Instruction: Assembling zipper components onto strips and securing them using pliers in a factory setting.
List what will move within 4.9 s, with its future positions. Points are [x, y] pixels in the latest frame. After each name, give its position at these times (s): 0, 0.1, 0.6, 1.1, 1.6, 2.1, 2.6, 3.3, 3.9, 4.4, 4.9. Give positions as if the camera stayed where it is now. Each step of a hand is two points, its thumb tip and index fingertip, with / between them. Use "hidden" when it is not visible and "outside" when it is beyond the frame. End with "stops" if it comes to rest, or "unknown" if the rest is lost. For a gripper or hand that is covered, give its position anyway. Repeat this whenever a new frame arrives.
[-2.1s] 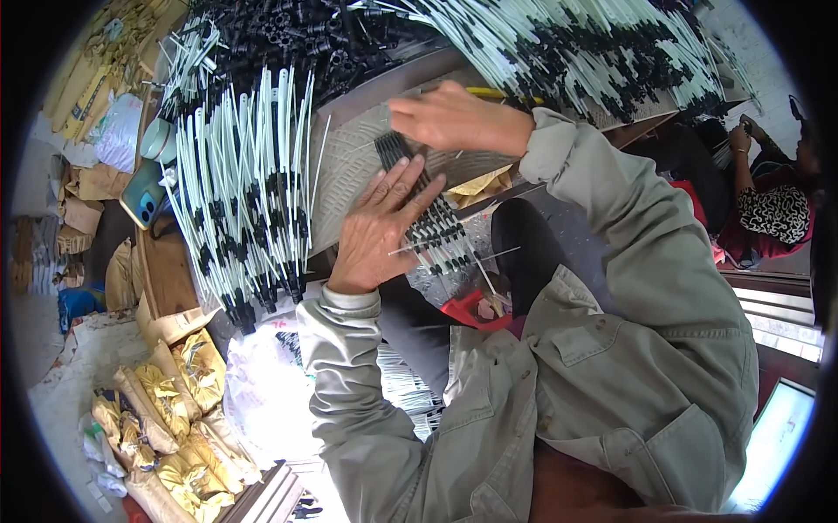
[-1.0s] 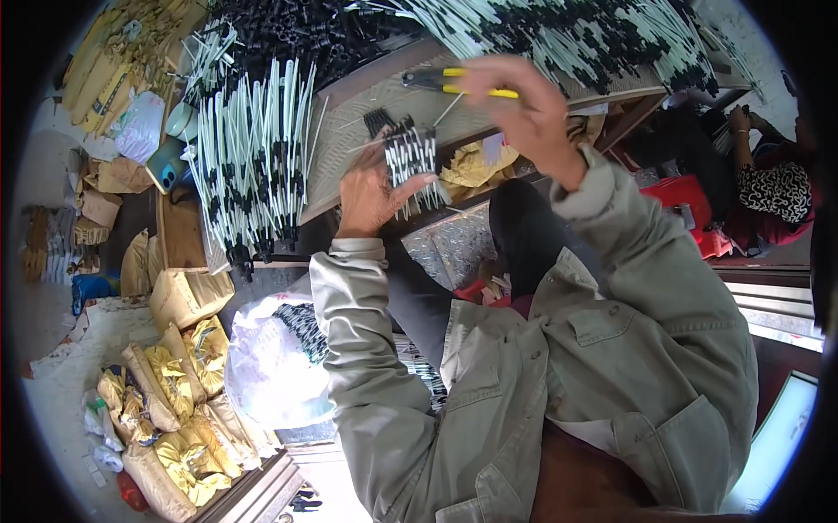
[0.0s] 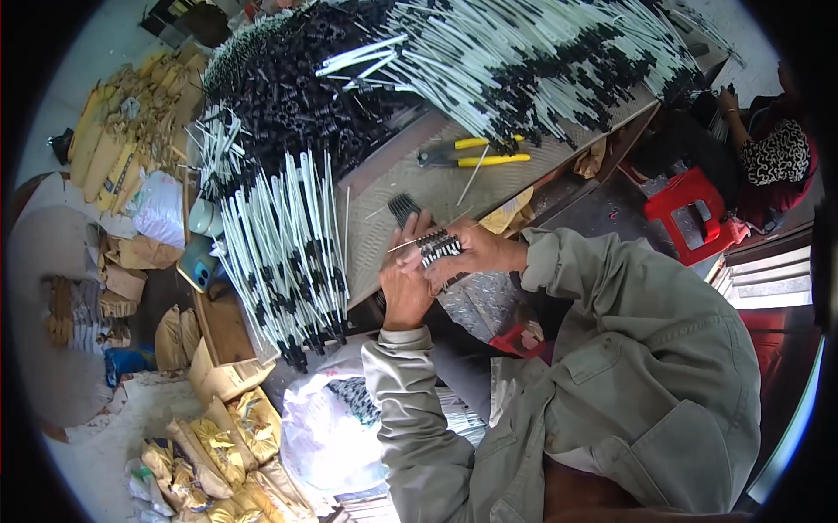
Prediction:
bundle of white ribs with black joints: [433, 246] [443, 237] [533, 286] [555, 282] [556, 279] [561, 289] [553, 301] [549, 292] stops
black plastic cylindrical hub: hidden hidden hidden hidden hidden [467, 247] [493, 292] [494, 285] [506, 279] [507, 288] [503, 290]
left hand: [449, 257]/[438, 229] [464, 262]/[448, 229] [545, 295]/[540, 285] [390, 126]/[374, 122] [372, 125]/[361, 127] [443, 236]/[453, 241] [468, 288]/[479, 281] [474, 288]/[476, 271] [520, 294]/[492, 274] [522, 299]/[491, 278] [504, 301]/[496, 282]
right hand: [434, 276]/[415, 261] [442, 267]/[423, 256] [513, 273]/[504, 272] [542, 275]/[528, 274] [547, 270]/[533, 270] [550, 287]/[532, 281] [541, 307]/[518, 296] [541, 303]/[524, 295] [540, 302]/[526, 287] [539, 308]/[521, 287] [538, 309]/[516, 291]

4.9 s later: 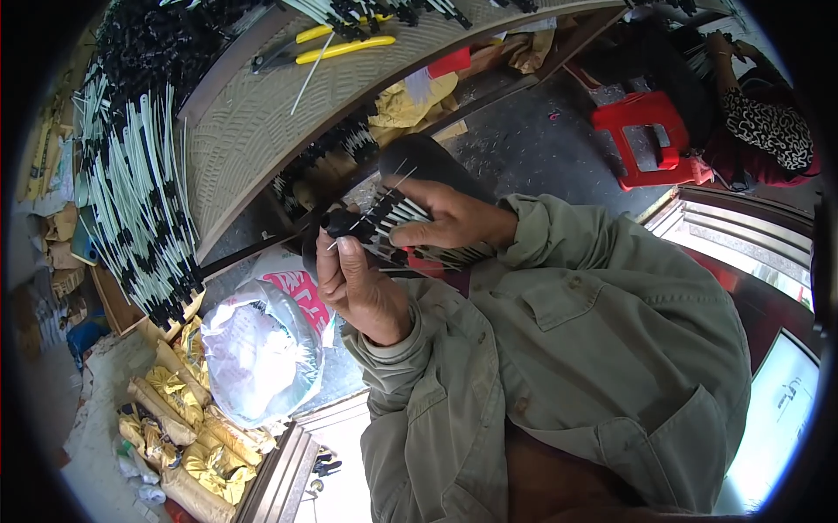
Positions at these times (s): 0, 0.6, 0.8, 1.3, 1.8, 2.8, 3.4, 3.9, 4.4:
bundle of white ribs with black joints: [409, 226] [410, 236] [410, 239] [420, 249] [420, 257] [432, 259] [435, 215] [400, 231] [390, 232]
black plastic cylindrical hub: [344, 225] [352, 242] [349, 245] [360, 259] [355, 268] [381, 281] [383, 228] [333, 243] [331, 240]
left hand: [342, 242]/[337, 213] [342, 263]/[337, 229] [344, 265]/[337, 228] [357, 278]/[354, 241] [350, 286]/[347, 257] [375, 293]/[371, 266] [392, 252]/[367, 207] [343, 256]/[328, 228] [334, 255]/[318, 217]
right hand: [395, 247]/[369, 221] [390, 245]/[375, 228] [391, 258]/[382, 233] [396, 261]/[374, 230] [401, 270]/[392, 253] [417, 281]/[399, 264] [413, 263]/[433, 230] [391, 257]/[387, 231] [375, 244]/[365, 234]

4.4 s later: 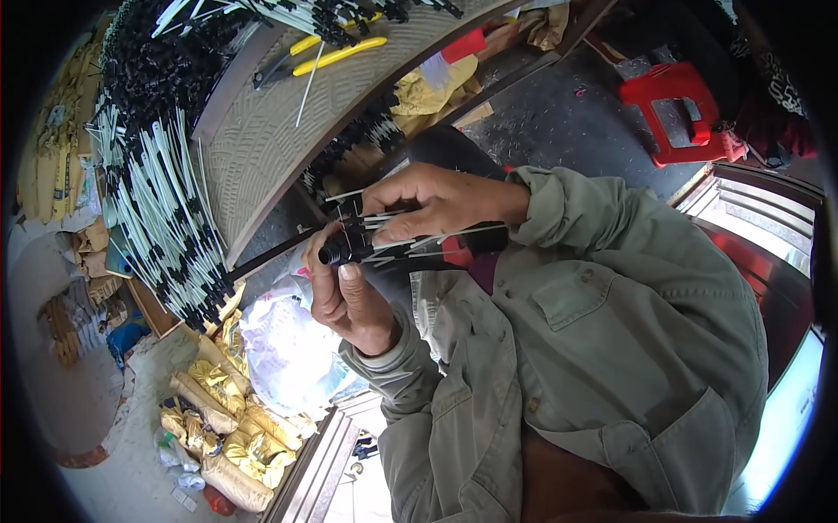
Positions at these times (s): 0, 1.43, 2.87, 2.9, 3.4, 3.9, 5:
bundle of white ribs with black joints: [399, 235] [394, 254] [420, 255] [422, 254] [410, 243] [444, 245] [346, 354]
black plastic cylindrical hub: [342, 248] [333, 266] [370, 274] [373, 275] [349, 281] [388, 259] [299, 402]
yellow-handled pliers: [310, 58] [310, 58] [310, 58] [310, 58] [310, 58] [294, 62] [453, 212]
left hand: [344, 263]/[329, 226] [342, 275]/[324, 246] [369, 286]/[357, 245] [376, 281]/[360, 243] [364, 253]/[345, 247] [411, 240]/[381, 239] [309, 378]/[293, 382]
right hand: [384, 248]/[376, 237] [390, 248]/[364, 236] [424, 248]/[412, 243] [429, 247]/[416, 241] [424, 210]/[412, 198] [313, 72]/[318, 62] [423, 200]/[426, 207]

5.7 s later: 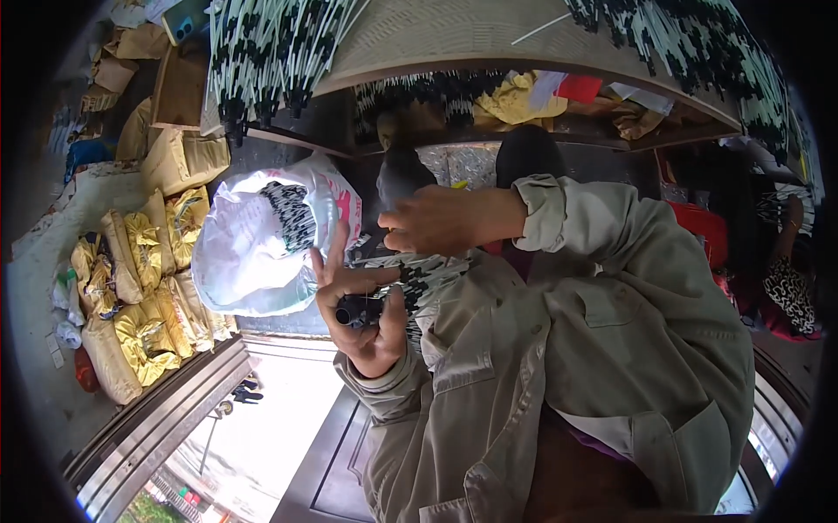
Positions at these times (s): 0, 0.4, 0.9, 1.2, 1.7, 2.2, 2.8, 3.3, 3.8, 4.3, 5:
bundle of white ribs with black joints: [419, 281] [427, 272] [450, 267] [449, 264] [446, 259] [451, 253] [468, 271] [450, 257] [442, 258] [452, 288] [425, 289]
black plastic cylindrical hub: [355, 311] [370, 289] [407, 276] [406, 274] [419, 286] [423, 299] [437, 295] [429, 278] [427, 279] [417, 293] [382, 325]
yellow-handled pliers: [452, 194] [451, 186] [497, 166] [495, 181] [515, 237] [510, 259] [537, 270] [508, 225] [496, 224] [458, 182] [435, 235]
left hand: [391, 282]/[365, 277] [404, 269]/[378, 265] [433, 265]/[407, 253] [430, 260]/[402, 254] [440, 276]/[424, 234] [485, 319]/[442, 259] [491, 330]/[468, 252] [496, 285]/[450, 235] [491, 281]/[441, 239] [459, 347]/[381, 215] [433, 286]/[413, 274]
right hand: [416, 246]/[404, 237] [477, 204]/[451, 182] [465, 146]/[420, 160] [456, 165]/[443, 160] [560, 279]/[551, 221] [575, 303]/[518, 241] [578, 278]/[533, 234] [552, 219]/[539, 206] [529, 225]/[522, 209] [465, 228]/[456, 211] [465, 238]/[451, 217]

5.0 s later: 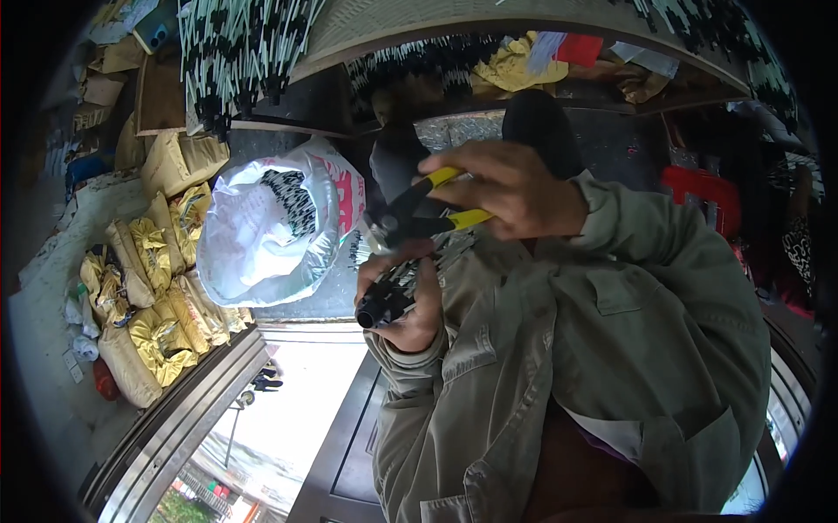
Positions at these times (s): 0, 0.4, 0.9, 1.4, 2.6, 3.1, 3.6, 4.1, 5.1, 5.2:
bundle of white ribs with black joints: [419, 268] [412, 268] [440, 269] [437, 260] [418, 252] [416, 260] [422, 257] [444, 261] [447, 254] [456, 255]
black plastic cylindrical hub: [376, 310] [383, 297] [442, 312] [424, 329] [398, 276] [401, 276] [399, 276] [389, 287] [392, 271] [403, 269]
yellow-handled pliers: [426, 209] [473, 195] [531, 256] [513, 276] [493, 203] [479, 207] [496, 200] [521, 209] [523, 204] [547, 199]
left hand: [428, 264]/[405, 253] [428, 249]/[414, 247] [476, 294]/[451, 266] [493, 336]/[455, 273] [475, 283]/[421, 226] [471, 266]/[417, 227] [468, 256]/[424, 223] [461, 302]/[417, 237] [404, 311]/[399, 221] [421, 302]/[415, 220]
right hand: [460, 210]/[441, 189] [465, 171]/[433, 161] [588, 265]/[584, 225] [585, 295]/[541, 271] [537, 197]/[514, 180] [525, 193]/[506, 178] [543, 167]/[535, 149] [537, 230]/[517, 197] [539, 222]/[525, 197] [570, 221]/[549, 188]

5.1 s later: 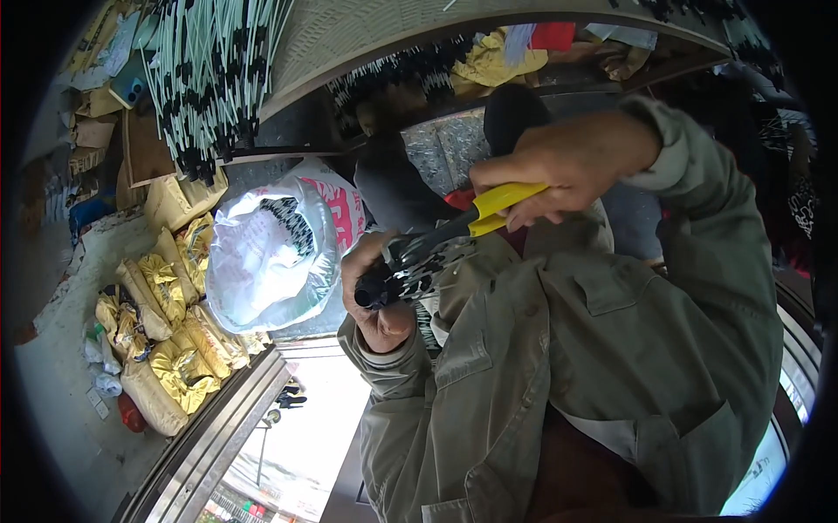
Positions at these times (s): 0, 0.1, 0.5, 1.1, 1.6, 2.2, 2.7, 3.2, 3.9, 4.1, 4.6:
bundle of white ribs with black joints: [426, 268] [434, 268] [439, 272] [374, 275] [428, 301] [428, 269] [483, 285] [499, 278] [454, 288] stops
black plastic cylindrical hub: [375, 289] [384, 287] [396, 284] hidden hidden hidden hidden hidden hidden hidden hidden
yellow-handled pliers: [478, 220] [492, 217] [482, 234] [337, 20] [355, 26] [355, 26] hidden hidden hidden hidden hidden
left hand: [386, 327]/[380, 240] [401, 317]/[394, 237] [426, 317]/[404, 236] [274, 345]/[264, 316] [350, 285]/[351, 247] [416, 283]/[408, 262] [382, 270]/[379, 268] [325, 303]/[330, 290] [419, 276]/[404, 262] [414, 269]/[398, 258] [422, 271]/[393, 254]
right hand: [510, 229]/[497, 204] [537, 227]/[515, 195] [545, 226]/[513, 185] [372, 23]/outside [443, 319]/[370, 307] [442, 276]/[411, 263] [493, 309]/[489, 292] [485, 295]/[490, 270] [428, 284]/[438, 272] [433, 290]/[441, 276] [432, 295]/[439, 274]

